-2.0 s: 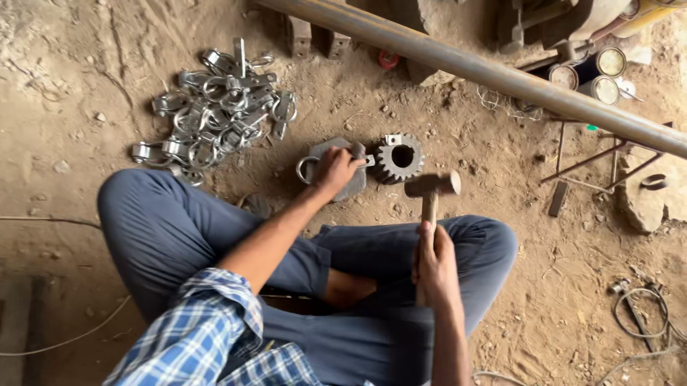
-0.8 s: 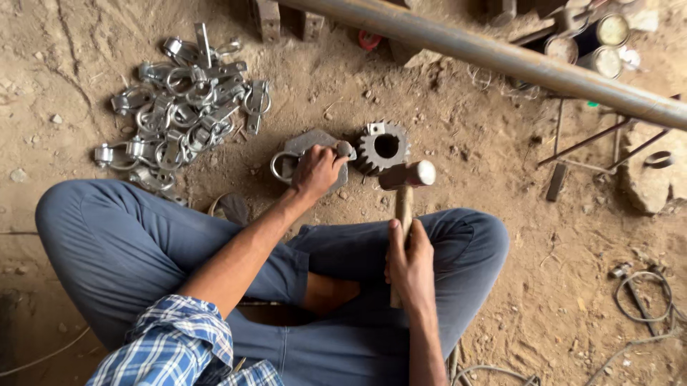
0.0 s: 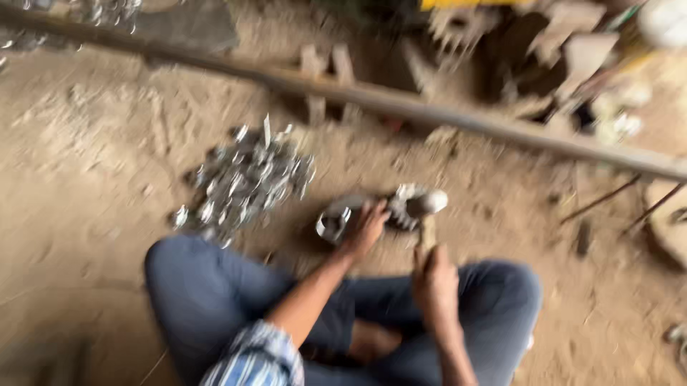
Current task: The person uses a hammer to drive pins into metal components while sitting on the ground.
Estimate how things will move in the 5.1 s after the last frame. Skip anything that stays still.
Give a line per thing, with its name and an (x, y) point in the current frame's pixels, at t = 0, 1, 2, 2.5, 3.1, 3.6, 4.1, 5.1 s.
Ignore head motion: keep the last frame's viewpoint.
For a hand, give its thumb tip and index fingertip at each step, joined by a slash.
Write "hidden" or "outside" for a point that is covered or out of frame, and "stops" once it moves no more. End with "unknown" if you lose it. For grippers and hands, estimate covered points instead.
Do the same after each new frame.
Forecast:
wooden-handled hammer: (427, 226) (431, 222) (569, 236) (404, 214) (412, 205) (429, 236) (436, 232) (404, 183)
steel punch: (384, 208) (347, 188) (368, 196) (373, 192) (374, 200) (343, 175) (354, 186) (374, 180)
left hand: (378, 214)/(384, 207) (362, 194)/(359, 189) (365, 204)/(364, 194) (369, 199)/(365, 191) (381, 195)/(379, 192) (357, 185)/(354, 182) (365, 189)/(361, 185) (368, 189)/(366, 181)
right hand: (407, 249)/(418, 257) (438, 233)/(418, 252) (403, 228)/(405, 234) (406, 224)/(397, 234) (421, 226)/(417, 232) (430, 249)/(420, 269) (437, 241)/(423, 261) (399, 199)/(400, 212)

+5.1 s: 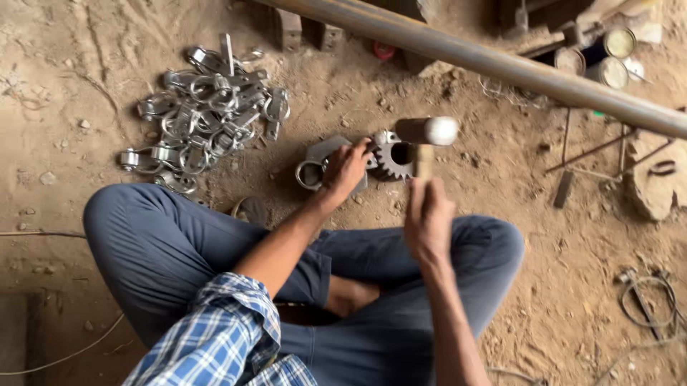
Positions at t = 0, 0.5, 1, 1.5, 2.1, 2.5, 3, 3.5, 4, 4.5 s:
wooden-handled hammer: (424, 161) (406, 168) (438, 222) (437, 213) (454, 193) (392, 206) (444, 228) (436, 216) stops
steel punch: (376, 142) (370, 145) (337, 145) (345, 166) (367, 161) (368, 175) (360, 152) (266, 353) (285, 366) (285, 366)
left hand: (368, 152)/(366, 142) (371, 162)/(367, 157) (352, 157)/(351, 150) (361, 170)/(358, 163) (361, 170)/(358, 157) (366, 174)/(368, 166) (354, 165)/(359, 159) (244, 369)/(257, 348) (370, 325)/(350, 322) (663, 321)/(624, 324)
right hand: (417, 180)/(415, 193) (398, 194)/(396, 209) (434, 232)/(418, 253) (434, 223)/(420, 244) (453, 215)/(437, 222) (399, 223)/(406, 229) (439, 236)/(421, 248) (436, 228)/(417, 243) (436, 228)/(419, 244) (439, 226)/(424, 241)

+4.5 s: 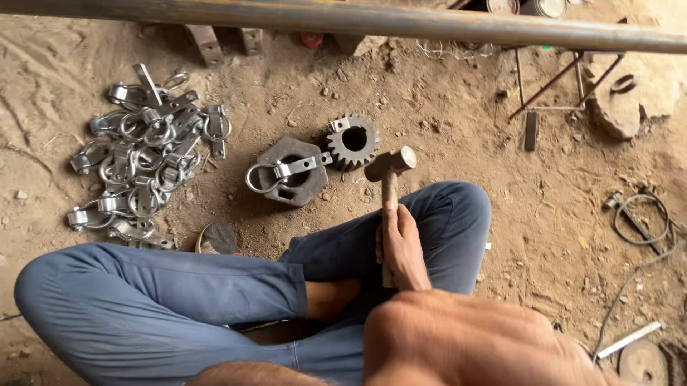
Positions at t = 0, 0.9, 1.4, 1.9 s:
left hand: (510, 253)/(491, 264) (457, 244)/(482, 249) (268, 214)/(266, 171) (255, 195)/(257, 185)
right hand: (390, 200)/(381, 219) (383, 199)/(376, 219) (365, 207)/(367, 211) (368, 205)/(369, 207)

